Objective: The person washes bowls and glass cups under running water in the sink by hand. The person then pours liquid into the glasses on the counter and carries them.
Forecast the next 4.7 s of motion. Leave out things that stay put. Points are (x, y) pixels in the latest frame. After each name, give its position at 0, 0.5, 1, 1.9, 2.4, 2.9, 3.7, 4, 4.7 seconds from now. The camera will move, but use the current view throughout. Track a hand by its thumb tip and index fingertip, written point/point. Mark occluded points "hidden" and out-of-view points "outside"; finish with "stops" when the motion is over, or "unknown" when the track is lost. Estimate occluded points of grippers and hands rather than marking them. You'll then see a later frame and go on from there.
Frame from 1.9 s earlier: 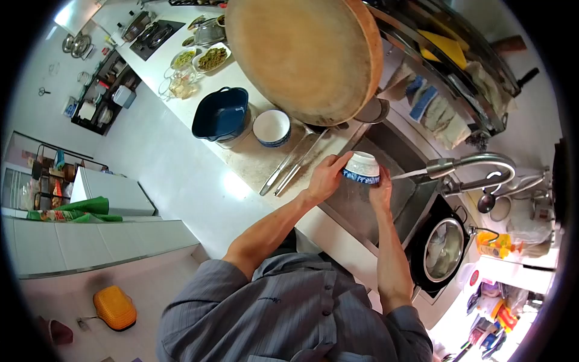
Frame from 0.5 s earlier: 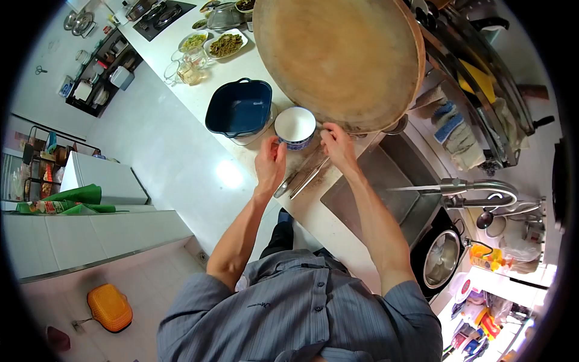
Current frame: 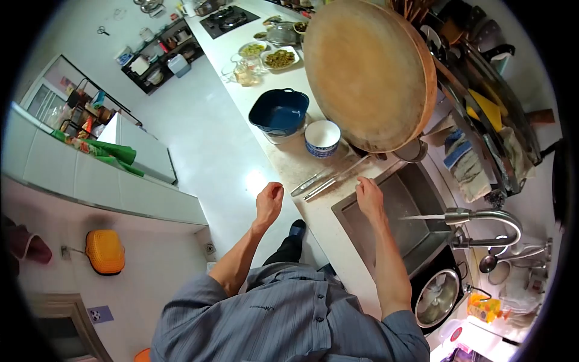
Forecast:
glass mug with colorful print: (252, 68) (252, 68) (252, 68) (253, 62) (253, 63) (249, 59) (332, 147) (412, 229) (399, 242)
amber tinted glass mug: (247, 77) (247, 77) (247, 77) (243, 73) (241, 72) (233, 68) (267, 164) (378, 241) (390, 251)
clear glass mug: (237, 60) (237, 60) (237, 60) (239, 58) (239, 62) (216, 68) (254, 116) (345, 177) (388, 212)
clear glass mug: (230, 71) (230, 71) (230, 71) (230, 71) (229, 74) (215, 85) (228, 150) (315, 208) (369, 229)
left hand: (281, 188)/(280, 185) (253, 161)/(254, 158) (206, 121)/(207, 118) (230, 63)/(236, 60) (236, 65)/(236, 66) (216, 76)/(215, 76) (237, 135)/(238, 132) (329, 196)/(328, 191) (379, 220)/(380, 220)
right hand: (359, 185)/(360, 178) (301, 121)/(301, 110) (229, 79)/(227, 71) (249, 70)/(250, 71) (247, 70)/(248, 72) (243, 66)/(244, 69) (304, 169)/(309, 161) (394, 239)/(397, 234) (388, 248)/(389, 246)

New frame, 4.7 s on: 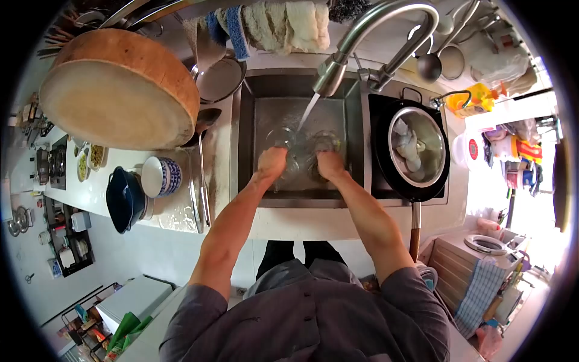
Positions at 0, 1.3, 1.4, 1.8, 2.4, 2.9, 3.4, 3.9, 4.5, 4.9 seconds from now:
glass mug with colorful print: (325, 144) (309, 135) (311, 139) (298, 142) (302, 134) (307, 121) (299, 116) (303, 118) (302, 119) (300, 115)
amber tinted glass mug: (321, 169) (320, 152) stops
clear glass mug: (280, 140) (254, 119) stops
left hand: (281, 158)/(283, 156) (300, 141)/(296, 128) (304, 135)/(296, 125) (298, 151)/(295, 151) (294, 142)/(299, 140) (295, 140)/(299, 138) (281, 107)/(283, 113) (301, 100)/(309, 105) (297, 96)/(307, 101) (291, 104)/(295, 109)
right hand: (321, 161)/(321, 158) (315, 132)/(324, 129) (320, 134)/(325, 131) (300, 136)/(313, 127) (303, 116)/(311, 116) (310, 102)/(304, 107) (321, 107)/(311, 114) (322, 101)/(318, 113) (316, 104)/(319, 109) (299, 107)/(313, 101)

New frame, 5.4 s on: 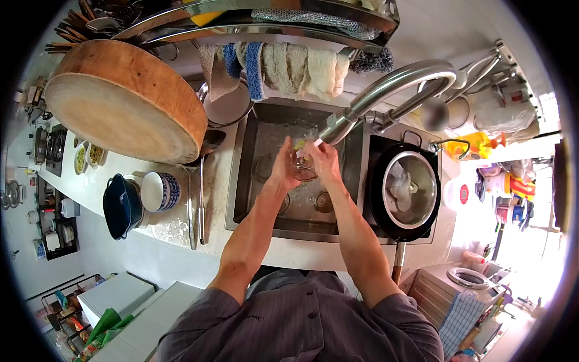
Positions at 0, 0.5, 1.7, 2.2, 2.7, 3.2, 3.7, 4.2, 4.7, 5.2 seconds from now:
glass mug with colorful print: (304, 160) (301, 150) (300, 151) (297, 151) (306, 149) (306, 162) (308, 151) (301, 155) (304, 155) (302, 148)
amber tinted glass mug: (324, 202) (324, 202) (324, 202) (324, 202) (324, 202) (314, 189) (307, 185) (307, 185) hidden hidden
left hand: (288, 138)/(306, 143) (289, 142)/(310, 146) (289, 143)/(298, 140) (290, 146)/(288, 139) (299, 150)/(295, 146) (311, 159)/(309, 157) (302, 155)/(295, 140) (293, 162)/(284, 146) (288, 153)/(287, 141) (303, 174)/(305, 169)
right hand: (313, 140)/(309, 146) (306, 140)/(304, 139) (318, 155)/(322, 147) (309, 162)/(308, 173) (316, 165)/(320, 180) (315, 183)/(318, 182) (315, 160)/(310, 162) (308, 160)/(309, 159) (313, 163)/(319, 161) (317, 155)/(319, 150)

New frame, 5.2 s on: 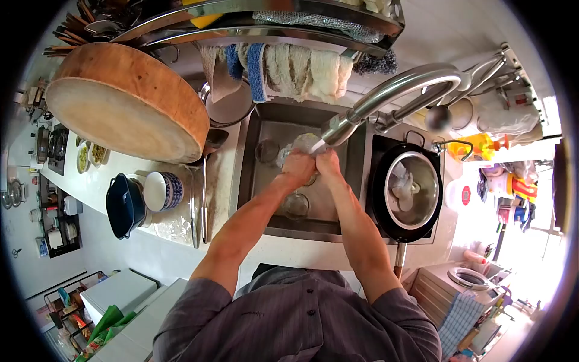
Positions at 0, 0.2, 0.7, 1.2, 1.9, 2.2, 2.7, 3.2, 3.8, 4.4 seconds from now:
glass mug with colorful print: (305, 148) (311, 154) (311, 151) (301, 153) (308, 163) (310, 159) (308, 151) (302, 143) (316, 156) (320, 168)
left hand: (305, 173)/(307, 169) (304, 172)/(311, 168) (293, 140)/(290, 132) (285, 143)/(299, 146) (303, 168)/(304, 164) (305, 168)/(307, 161) (303, 161)/(295, 133) (299, 152)/(293, 124) (316, 160)/(305, 149) (320, 189)/(310, 161)
right hand: (319, 154)/(321, 150) (324, 155)/(320, 151) (301, 156)/(299, 155) (315, 153)/(316, 153) (323, 161)/(325, 161) (323, 162)/(329, 161) (316, 160)/(315, 150) (314, 155)/(317, 143) (326, 165)/(320, 167) (315, 166)/(300, 161)

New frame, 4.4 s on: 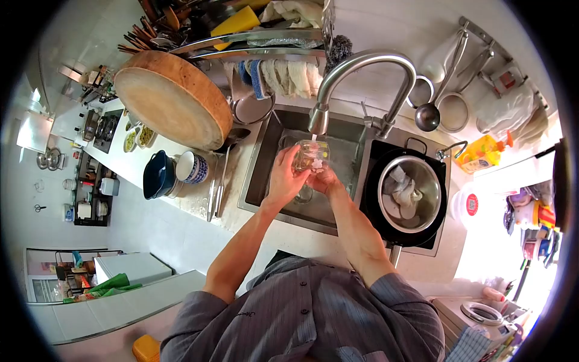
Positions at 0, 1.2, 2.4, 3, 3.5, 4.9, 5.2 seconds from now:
glass mug with colorful print: (311, 157) (301, 172) (220, 153) (125, 170) (141, 170) (139, 164) (139, 164)
clear glass mug: (303, 193) (303, 193) (303, 193) (303, 193) (303, 193) (303, 193) (301, 153)
left hand: (307, 172)/(297, 145) (300, 192)/(287, 153) (195, 183)/(189, 176) (126, 179)/(132, 182) (139, 177)/(144, 180) (282, 199)/(280, 194) (291, 156)/(288, 150)
right hand: (310, 157)/(299, 153) (293, 167)/(285, 161) (200, 163)/(201, 145) (156, 158)/(158, 159) (189, 149)/(192, 150) (305, 185)/(307, 186) (309, 161)/(308, 164)

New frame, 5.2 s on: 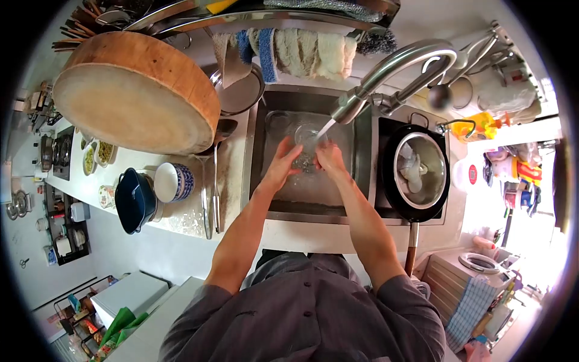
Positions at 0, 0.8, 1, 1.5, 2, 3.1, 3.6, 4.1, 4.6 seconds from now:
clear glass mug: (308, 141) (312, 138) (314, 142) (317, 137) (316, 130) (312, 130) (323, 143) (319, 136) (324, 141)
left hand: (299, 148)/(289, 139) (302, 134)/(304, 129) (320, 139)/(322, 134) (316, 138)/(313, 130) (314, 133)/(304, 119) (306, 131)/(315, 130) (328, 144)/(331, 146) (328, 139)/(329, 143) (319, 140)/(319, 141)
right hand: (316, 149)/(315, 152) (323, 140)/(324, 126) (323, 140)/(323, 133) (332, 137)/(335, 129) (321, 143)/(328, 127) (309, 156)/(311, 151) (325, 121)/(323, 127) (327, 115)/(319, 114) (335, 123)/(326, 125)

